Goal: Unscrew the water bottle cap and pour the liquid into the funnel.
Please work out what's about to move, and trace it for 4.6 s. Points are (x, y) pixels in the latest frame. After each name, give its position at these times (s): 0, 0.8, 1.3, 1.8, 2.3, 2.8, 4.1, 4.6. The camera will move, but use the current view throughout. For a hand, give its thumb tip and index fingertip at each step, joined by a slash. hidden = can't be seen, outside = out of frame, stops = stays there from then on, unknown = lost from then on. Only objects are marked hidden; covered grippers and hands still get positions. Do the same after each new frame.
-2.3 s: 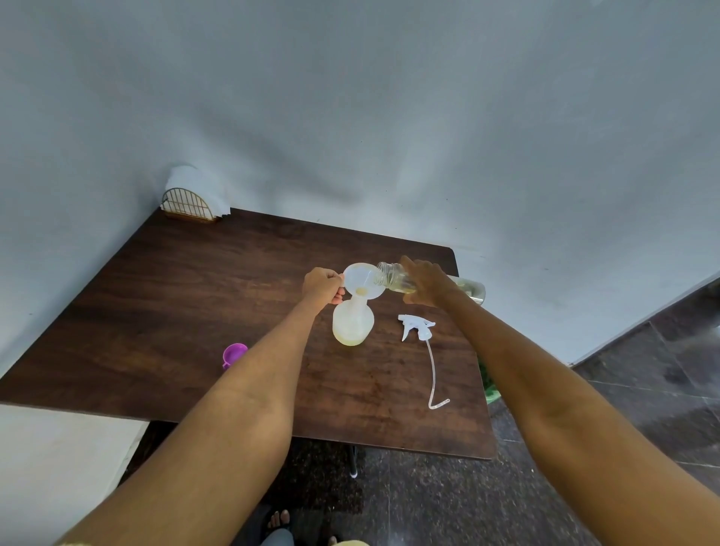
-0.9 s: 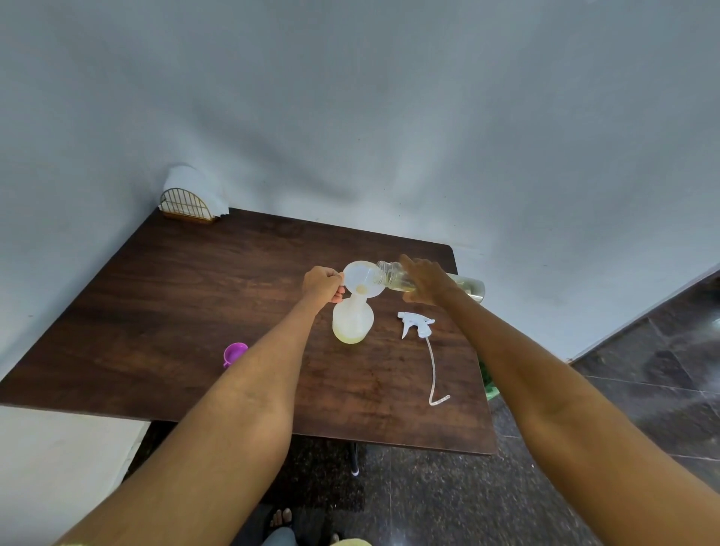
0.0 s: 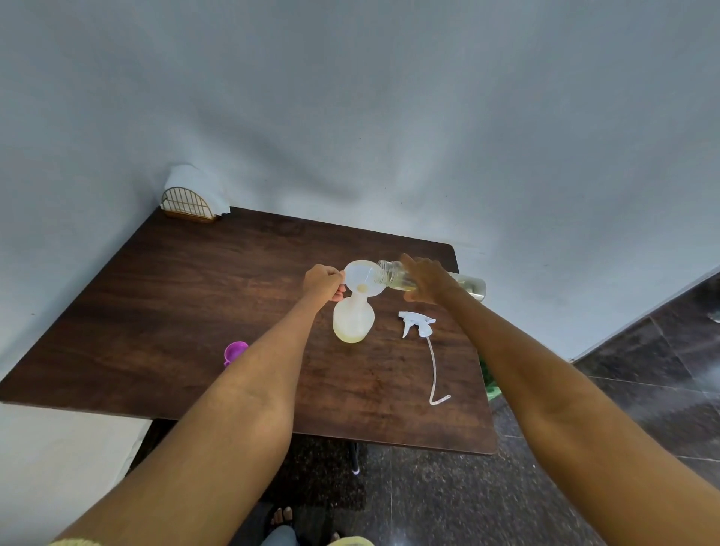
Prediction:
clear plastic water bottle: (431, 280) (431, 280) (430, 279) (430, 280) (430, 280) (421, 279) (418, 308) (424, 285)
right hand: (406, 296)/(404, 264) (406, 295)/(403, 263) (407, 294)/(402, 262) (406, 294)/(403, 262) (406, 294)/(402, 262) (401, 292)/(404, 263) (397, 310)/(406, 286) (399, 294)/(401, 265)

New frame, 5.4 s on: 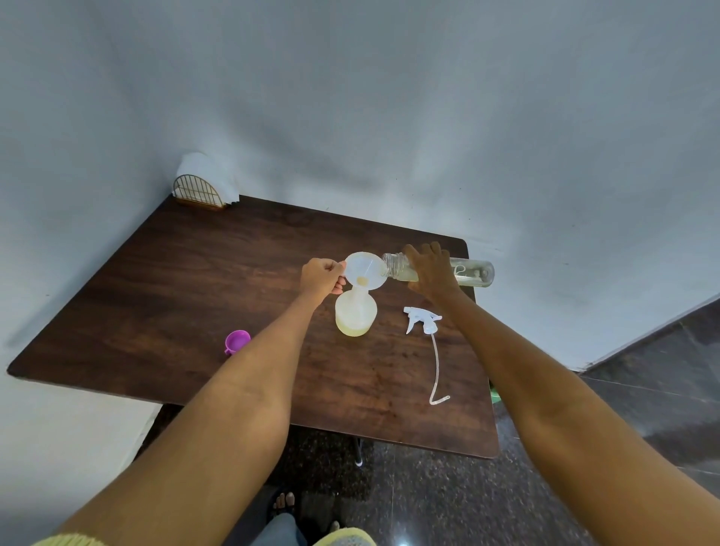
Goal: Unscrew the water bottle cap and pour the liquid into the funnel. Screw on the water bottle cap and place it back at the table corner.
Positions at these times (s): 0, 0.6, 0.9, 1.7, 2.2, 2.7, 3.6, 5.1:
clear plastic water bottle: (439, 270) (441, 269) (442, 269) (441, 267) (440, 267) (429, 279) (417, 308) (287, 320)
left hand: (342, 262)/(344, 273) (343, 263)/(344, 274) (343, 263)/(344, 274) (342, 263)/(345, 273) (342, 263)/(344, 274) (343, 265)/(344, 277) (333, 276)/(333, 290) (218, 361)/(212, 353)
right hand: (410, 283)/(408, 252) (413, 282)/(410, 252) (414, 283)/(411, 252) (414, 278)/(410, 250) (413, 280)/(408, 250) (405, 287)/(412, 258) (393, 307)/(408, 283) (265, 321)/(297, 304)

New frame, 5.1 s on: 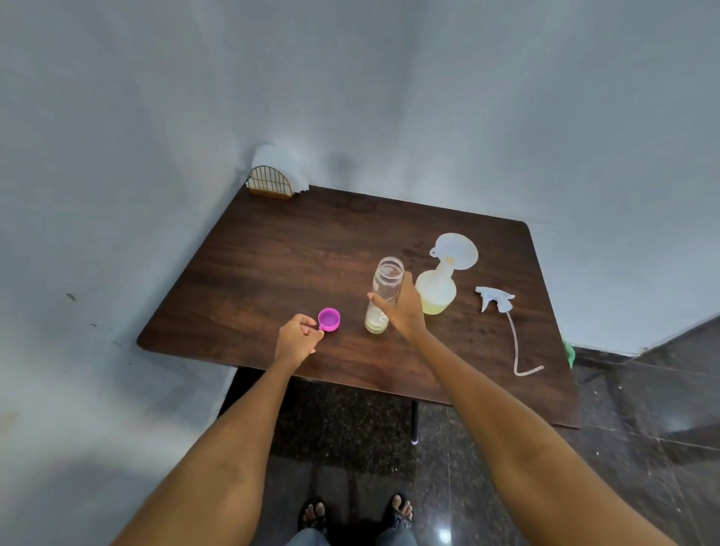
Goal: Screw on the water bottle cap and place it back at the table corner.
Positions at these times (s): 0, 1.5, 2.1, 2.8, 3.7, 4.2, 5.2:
purple bottle cap: (328, 320) (382, 344) (430, 293) (388, 265) stops
left hand: (321, 334)/(315, 327) (397, 350)/(370, 319) (391, 325)/(363, 295) (403, 289)/(389, 280) stops
right hand: (367, 296)/(392, 281) (388, 333)/(378, 338) (419, 285)/(427, 289) (390, 276)/(382, 257) (393, 268)/(392, 255) (394, 248)/(401, 242) (390, 277)/(384, 249)

